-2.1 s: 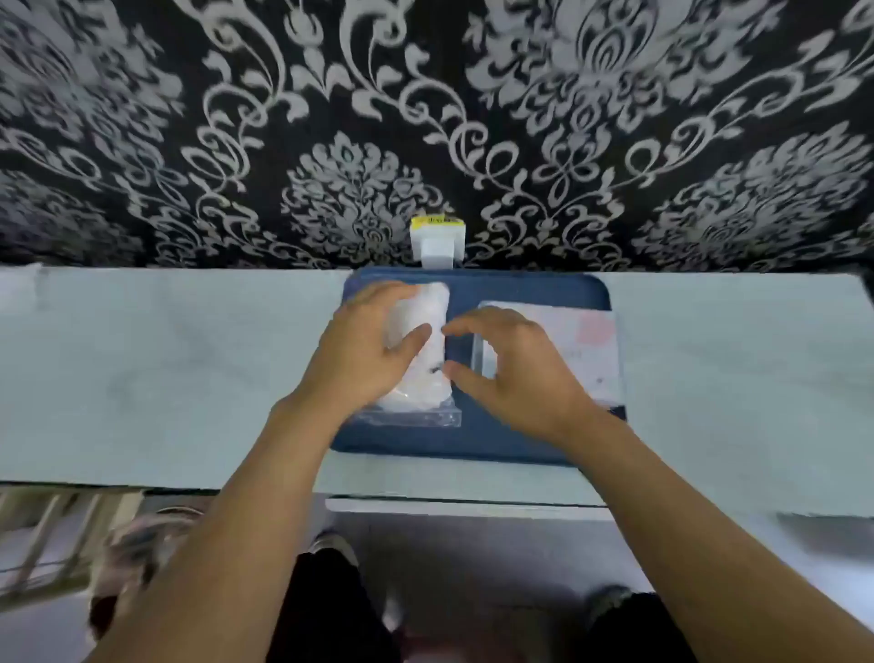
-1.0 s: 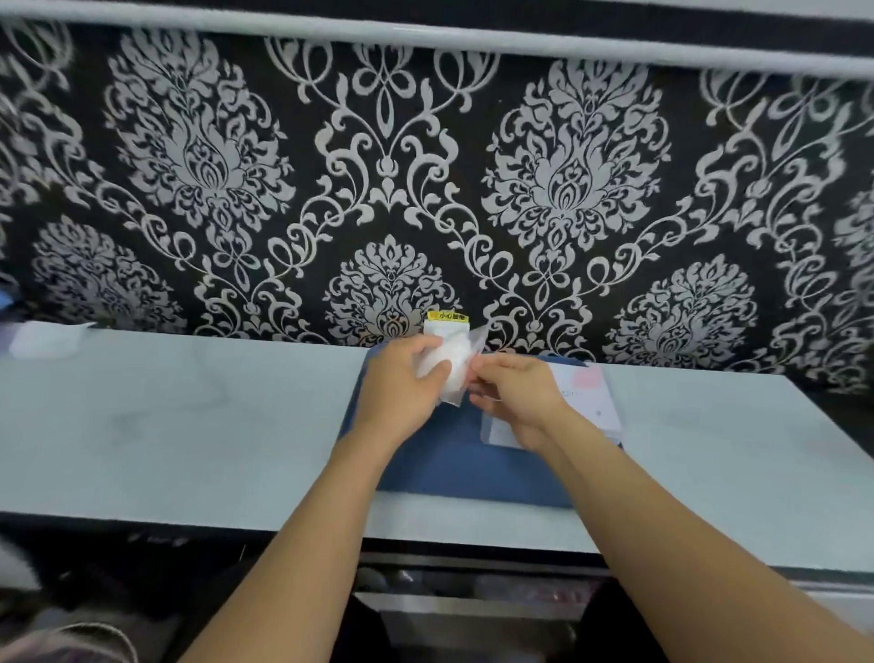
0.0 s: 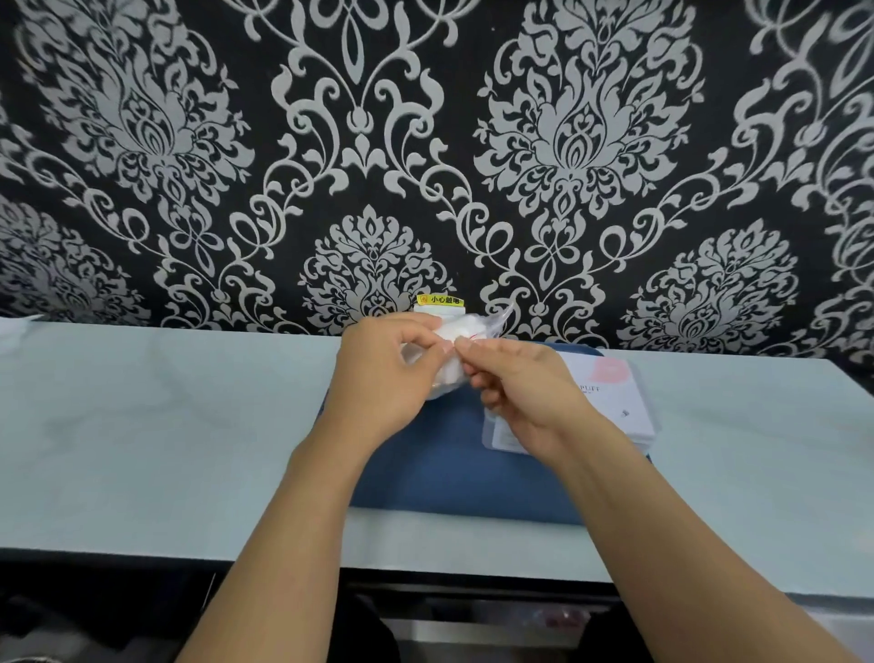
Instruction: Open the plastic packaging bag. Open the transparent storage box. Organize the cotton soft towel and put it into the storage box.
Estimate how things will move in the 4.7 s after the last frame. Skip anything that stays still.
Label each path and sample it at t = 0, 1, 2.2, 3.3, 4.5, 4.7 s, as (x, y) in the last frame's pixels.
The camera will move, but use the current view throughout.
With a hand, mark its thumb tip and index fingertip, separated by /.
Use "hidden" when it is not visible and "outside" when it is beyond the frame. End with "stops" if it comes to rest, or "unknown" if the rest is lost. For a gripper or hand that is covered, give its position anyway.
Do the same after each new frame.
clear zip bag of cotton towels: (453, 346) (451, 350) (421, 372) (406, 379) (414, 369) (415, 366)
transparent lidded storage box: (584, 401) (584, 401) (584, 401) (570, 407) (546, 435) (546, 435)
left hand: (446, 346)/(451, 355) (430, 337)/(433, 346) (388, 393)/(413, 351) (533, 414)/(508, 391) (385, 402)/(391, 375) (395, 387)/(405, 385)
right hand: (452, 341)/(462, 358) (458, 357)/(457, 368) (427, 407)/(430, 419) (588, 348)/(589, 325) (377, 426)/(400, 424) (412, 406)/(451, 405)

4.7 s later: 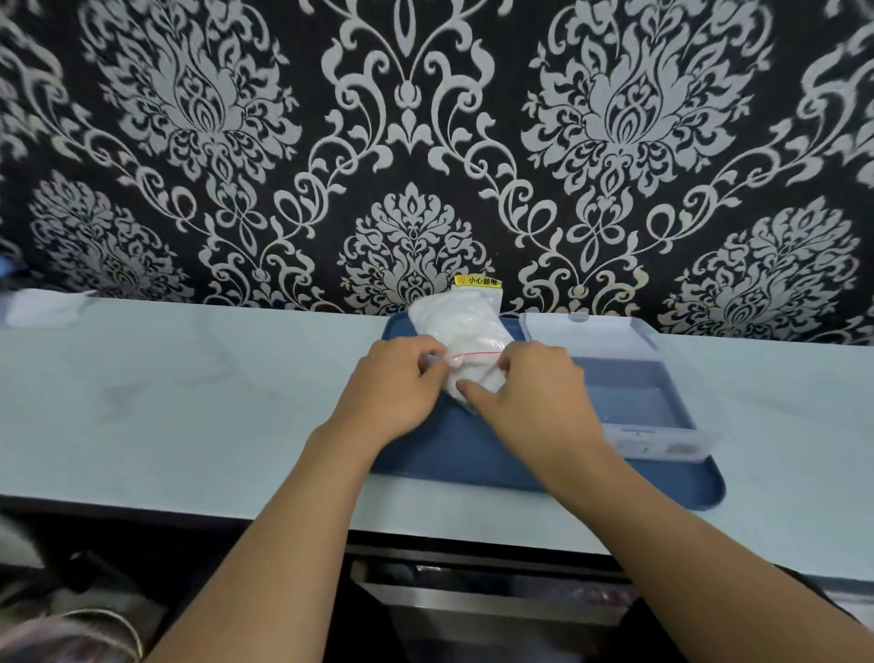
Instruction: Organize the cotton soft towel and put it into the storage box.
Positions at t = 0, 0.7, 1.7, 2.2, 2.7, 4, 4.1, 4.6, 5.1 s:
clear zip bag of cotton towels: (462, 340) (455, 336) (427, 339) (453, 353) (437, 348) stops
stack of white cotton towels: hidden (484, 359) (457, 376) (537, 332) (580, 326) (565, 336) (562, 336) (568, 335) (648, 326)
left hand: (442, 361)/(450, 359) (438, 339)/(447, 360) (411, 358)/(423, 363) (451, 300)/(449, 298) (557, 359)/(565, 305) (593, 353)/(572, 303) (578, 358)/(558, 302) (571, 368)/(558, 312) (609, 362)/(595, 289)
right hand: (461, 379)/(499, 379) (479, 365)/(498, 344) (450, 385)/(463, 374) (542, 339)/(521, 311) (600, 307)/(568, 306) (589, 313)/(554, 314) (586, 304)/(563, 285) (570, 320)/(570, 269) (642, 318)/(656, 333)

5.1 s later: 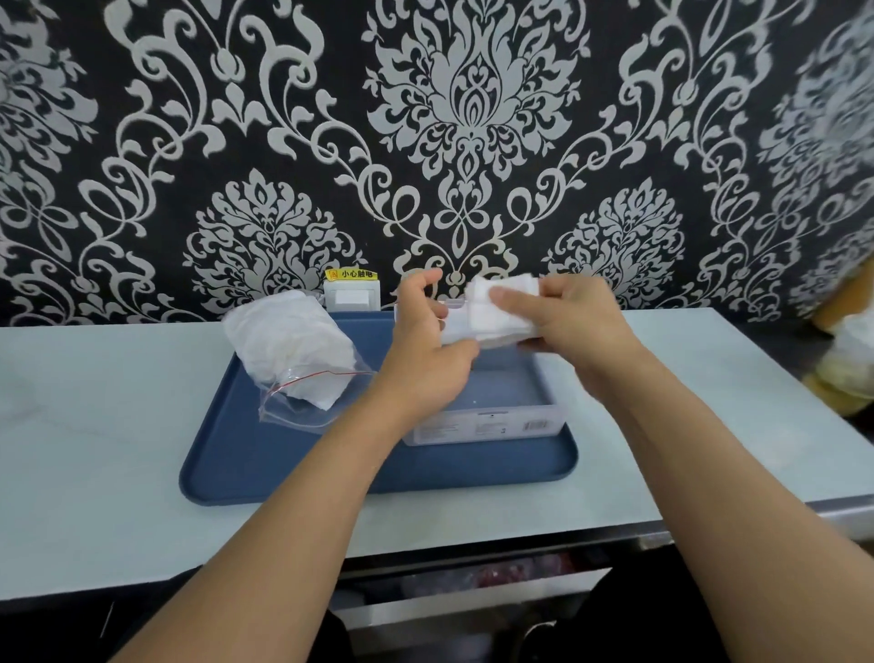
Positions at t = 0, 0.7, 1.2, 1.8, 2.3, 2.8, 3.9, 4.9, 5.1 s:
clear zip bag of cotton towels: (295, 353) (295, 353) (295, 353) (299, 339) (291, 331) (291, 345) (279, 352) stops
stack of white cotton towels: (500, 309) (513, 370) (522, 371) (512, 371) stops
stack of white cotton towels: hidden hidden hidden hidden hidden (310, 377) (400, 344) (408, 343) (416, 341)
left hand: (464, 349)/(446, 276) (461, 391)/(474, 379) (498, 386)/(510, 386) (299, 387)/(256, 334) (271, 356)/(275, 323) (273, 355)/(262, 328) (389, 281)/(417, 300) (414, 307)/(446, 314) (423, 314)/(448, 313)
right hand: (490, 302)/(509, 315) (494, 361)/(521, 314) (493, 336)/(514, 317) (334, 403)/(340, 393) (300, 376)/(329, 328) (320, 395)/(313, 352) (362, 370)/(386, 285) (432, 326)/(418, 317) (447, 308)/(423, 311)

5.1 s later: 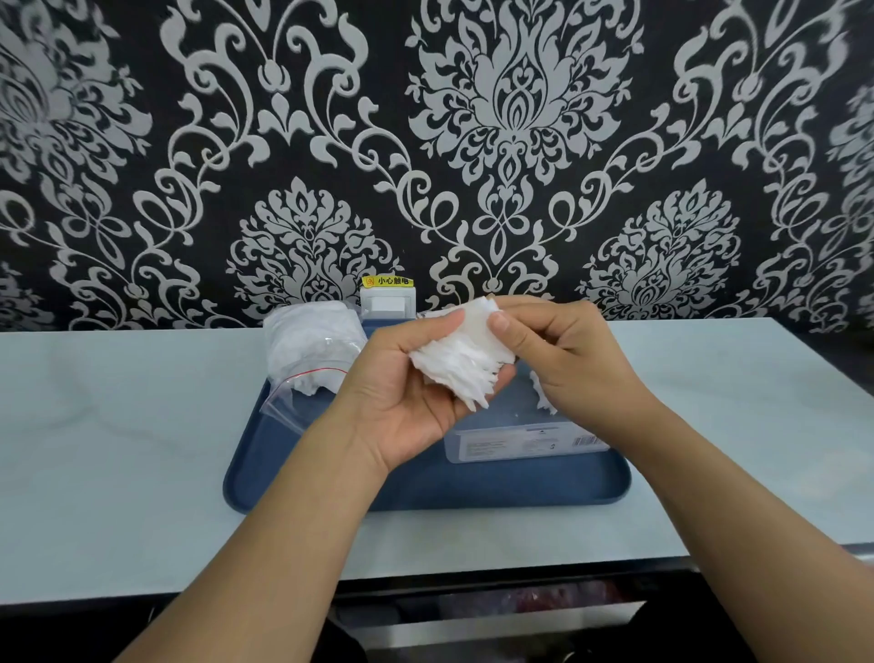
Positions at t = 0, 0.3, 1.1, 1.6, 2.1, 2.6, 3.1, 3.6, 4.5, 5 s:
clear zip bag of cotton towels: (314, 355) (314, 355) (314, 355) (314, 355) (314, 355) (314, 355) (314, 355) (329, 353) (327, 370) (333, 377)
stack of white cotton towels: (463, 354) (462, 356) (451, 345) (482, 338) (513, 333) (521, 387) (529, 362) (518, 371) stops
left hand: (471, 326)/(496, 325) (469, 310)/(503, 323) (418, 285)/(489, 303) (502, 307)/(492, 311) (490, 291)/(519, 321) (483, 357)/(497, 344) (504, 389)/(510, 379) (307, 340)/(310, 279) (279, 303)/(255, 304) (297, 345)/(286, 364)
right hand: (494, 319)/(468, 322) (483, 344)/(467, 327) (456, 291)/(485, 253) (484, 279)/(478, 290) (509, 321)/(508, 310) (503, 366)/(537, 349) (541, 391)/(534, 408) (358, 423)/(337, 438) (343, 388)/(348, 366) (333, 397)/(334, 370)

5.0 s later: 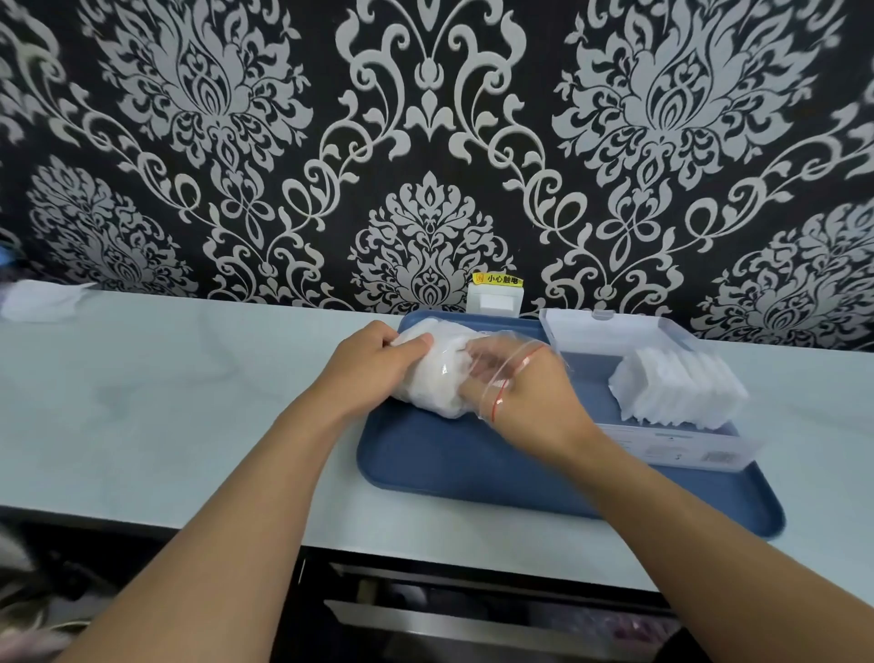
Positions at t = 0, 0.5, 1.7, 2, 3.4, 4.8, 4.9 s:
clear zip bag of cotton towels: (448, 368) (453, 371) (446, 388) (444, 386) (435, 368) stops
stack of white cotton towels: hidden hidden (477, 404) (478, 409) (607, 324) (618, 330) (628, 329)
left hand: (425, 333)/(410, 350) (488, 381)/(432, 353) (449, 399)/(431, 337) (443, 392)/(426, 333) (598, 269)/(612, 276) (597, 296)/(619, 303) (606, 299)/(621, 301)
right hand: (460, 387)/(461, 361) (502, 377)/(483, 357) (485, 405)/(484, 388) (483, 409)/(475, 382) (569, 355)/(615, 294) (594, 368)/(617, 267) (595, 348)/(633, 255)

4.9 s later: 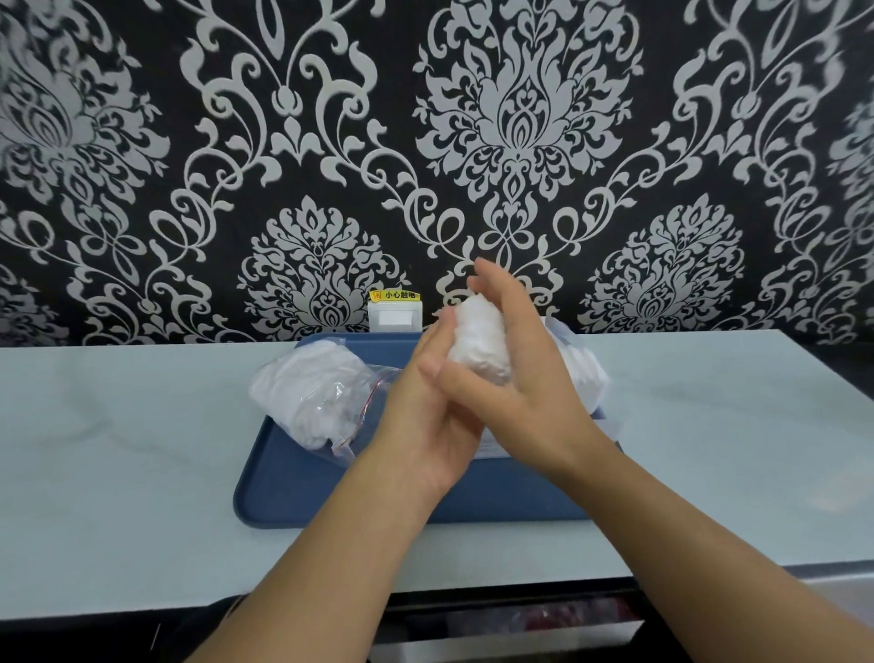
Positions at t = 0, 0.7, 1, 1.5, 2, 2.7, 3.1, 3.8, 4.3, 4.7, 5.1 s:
clear zip bag of cotton towels: (320, 395) (320, 395) (320, 395) (320, 395) (320, 395) (320, 395) (320, 395) (320, 395) (332, 400) (318, 421) (325, 432)
stack of white cotton towels: (479, 338) (439, 339) (466, 343) (486, 335) (483, 337) (500, 383) (504, 384) (493, 387) stops
left hand: (459, 311)/(484, 310) (458, 315)/(483, 304) (440, 315)/(483, 325) (477, 317)/(461, 283) (472, 332)/(461, 276) (468, 382)/(473, 346) (469, 404)/(479, 399) (470, 397)/(475, 411) (309, 344)/(274, 332) (283, 362)/(271, 406) (276, 365)/(266, 393)
right hand: (431, 362)/(474, 269) (473, 336)/(440, 306) (421, 388)/(445, 286) (503, 298)/(475, 316) (491, 304)/(472, 315) (491, 360)/(511, 331) (490, 315)/(517, 325) (513, 353)/(490, 368) (376, 445)/(373, 449) (331, 436)/(326, 422) (314, 419)/(318, 415)

